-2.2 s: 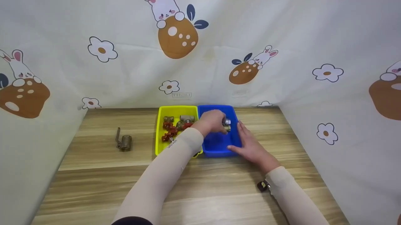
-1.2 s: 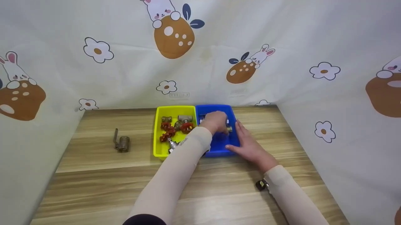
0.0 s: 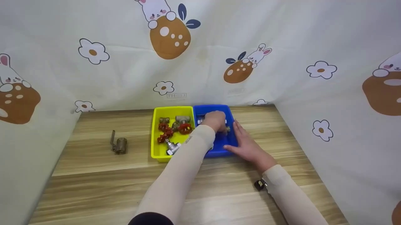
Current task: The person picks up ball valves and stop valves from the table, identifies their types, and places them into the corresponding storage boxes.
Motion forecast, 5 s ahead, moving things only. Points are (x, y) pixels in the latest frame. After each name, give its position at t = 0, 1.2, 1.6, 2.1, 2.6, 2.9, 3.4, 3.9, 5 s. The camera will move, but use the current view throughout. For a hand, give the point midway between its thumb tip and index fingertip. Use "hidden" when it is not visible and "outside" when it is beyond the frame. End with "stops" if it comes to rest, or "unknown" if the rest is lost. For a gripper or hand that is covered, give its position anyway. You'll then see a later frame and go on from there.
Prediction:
left hand: (222, 129) (221, 131) (221, 129) (220, 130) (219, 127) (213, 125) (200, 117) (169, 116) (128, 132)

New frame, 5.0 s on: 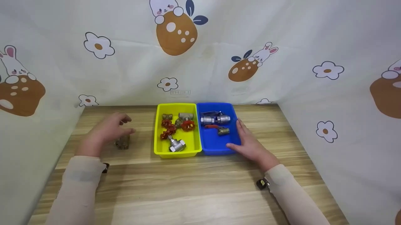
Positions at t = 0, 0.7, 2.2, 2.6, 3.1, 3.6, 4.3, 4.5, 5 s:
large bronze ball valve with brown lever: (123, 142) (123, 140) (124, 138) (124, 136) (128, 131) (135, 129) (154, 125) (161, 125) (172, 126)
left hand: (132, 127) (122, 142) (123, 142) (122, 139) (125, 135) (132, 132) (152, 129) (158, 129) (168, 128)

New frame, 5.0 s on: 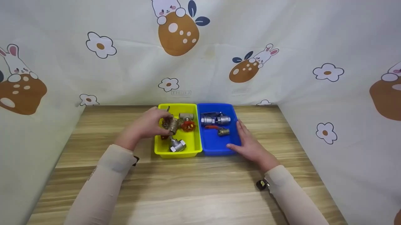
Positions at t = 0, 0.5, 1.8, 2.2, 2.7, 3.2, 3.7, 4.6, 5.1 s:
large bronze ball valve with brown lever: (172, 126) (183, 125) (212, 129) (216, 130) (218, 128) (216, 132) (216, 137) (215, 142) (215, 143)
left hand: (169, 128) (181, 129) (209, 134) (212, 136) (213, 134) (210, 136) (210, 139) (212, 142) (211, 142)

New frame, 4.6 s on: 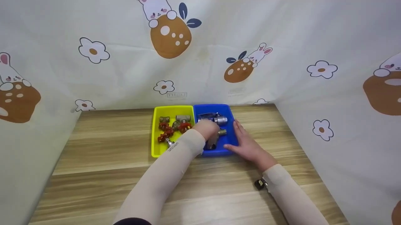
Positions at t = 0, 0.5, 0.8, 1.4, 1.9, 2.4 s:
left hand: (209, 143) (208, 144) (209, 143) (210, 144) (218, 138) (194, 134)

